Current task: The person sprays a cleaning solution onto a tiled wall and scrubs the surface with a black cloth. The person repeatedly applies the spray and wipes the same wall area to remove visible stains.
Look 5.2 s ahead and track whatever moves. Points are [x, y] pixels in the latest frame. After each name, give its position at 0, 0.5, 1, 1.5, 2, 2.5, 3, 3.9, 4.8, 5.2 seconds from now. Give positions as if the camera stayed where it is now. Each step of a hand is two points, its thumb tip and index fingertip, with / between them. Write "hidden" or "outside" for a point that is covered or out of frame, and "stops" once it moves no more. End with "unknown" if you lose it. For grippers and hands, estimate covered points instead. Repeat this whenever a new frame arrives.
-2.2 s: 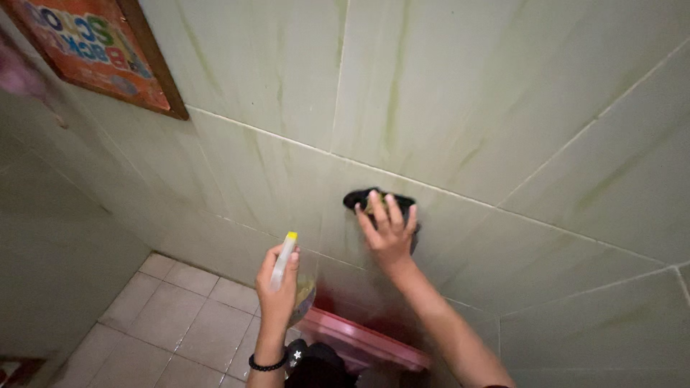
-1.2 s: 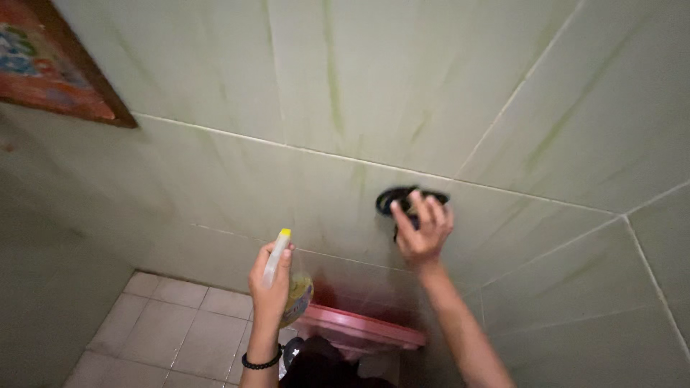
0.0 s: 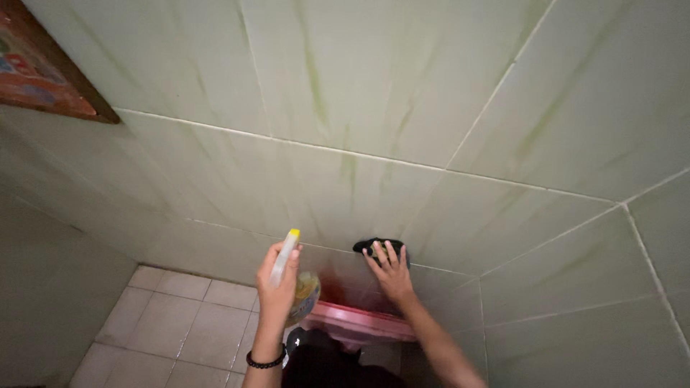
clear spray bottle with yellow nozzle: [298, 280] [268, 294] [260, 297] [268, 290] [298, 264] [327, 224] [341, 204] [325, 194] [384, 77] outside
black cloth: [382, 251] [349, 249] [316, 251] [344, 253] [442, 188] [454, 147] [458, 135] [474, 90] outside hidden
left hand: [295, 251]/[296, 245] [260, 265]/[260, 259] [255, 268]/[254, 263] [263, 260]/[265, 258] [299, 234]/[303, 223] [341, 177]/[350, 174] [358, 146]/[367, 147] [346, 123]/[357, 124] outside outside
right hand: [379, 265]/[364, 250] [340, 263]/[331, 252] [304, 266]/[292, 249] [345, 271]/[335, 259] [429, 202]/[448, 180] [438, 160]/[450, 137] [409, 149]/[431, 121] [419, 100]/[450, 78] outside unknown

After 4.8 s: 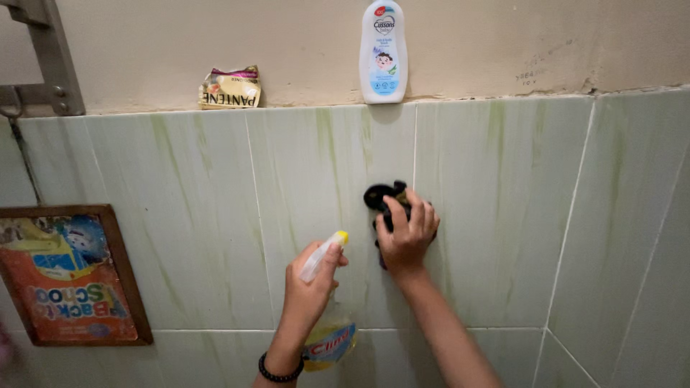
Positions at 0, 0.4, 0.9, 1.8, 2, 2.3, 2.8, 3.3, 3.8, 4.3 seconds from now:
clear spray bottle with yellow nozzle: [328, 305] [321, 274] [300, 275] [250, 273] [244, 290] [245, 347] outside outside [262, 313] [273, 300]
black cloth: [395, 213] [408, 157] [407, 135] [301, 121] [287, 136] [294, 214] [302, 333] [313, 330] [323, 195] [333, 159]
left hand: [334, 245]/[344, 255] [326, 209]/[336, 222] [296, 211]/[310, 218] [242, 204]/[257, 214] [225, 224]/[244, 230] [229, 283]/[247, 285] [232, 361]/[246, 359] [244, 341]/[254, 347] [263, 248]/[274, 257] [269, 236]/[281, 246]
right hand: [382, 214]/[389, 198] [392, 153]/[400, 134] [389, 132]/[401, 112] [266, 119]/[267, 99] [252, 142]/[251, 125] [262, 220]/[260, 208] [279, 345]/[275, 332] [297, 347]/[285, 335] [305, 199]/[295, 180] [312, 167]/[310, 142]

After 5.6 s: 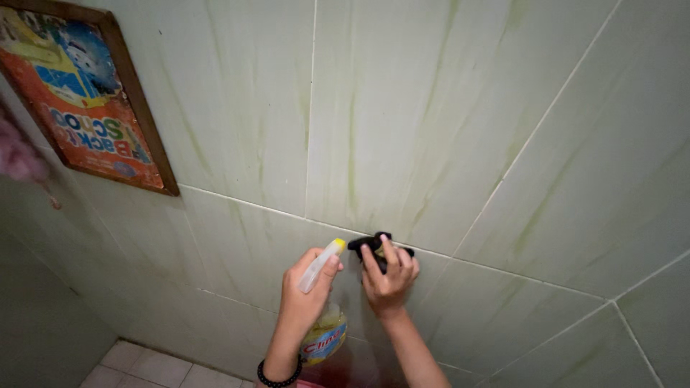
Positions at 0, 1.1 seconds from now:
clear spray bottle with yellow nozzle: [325, 305] [345, 292]
black cloth: [381, 252] [419, 243]
left hand: [335, 257]/[337, 266] [358, 248]/[359, 257]
right hand: [368, 260]/[365, 245] [402, 245]/[408, 230]

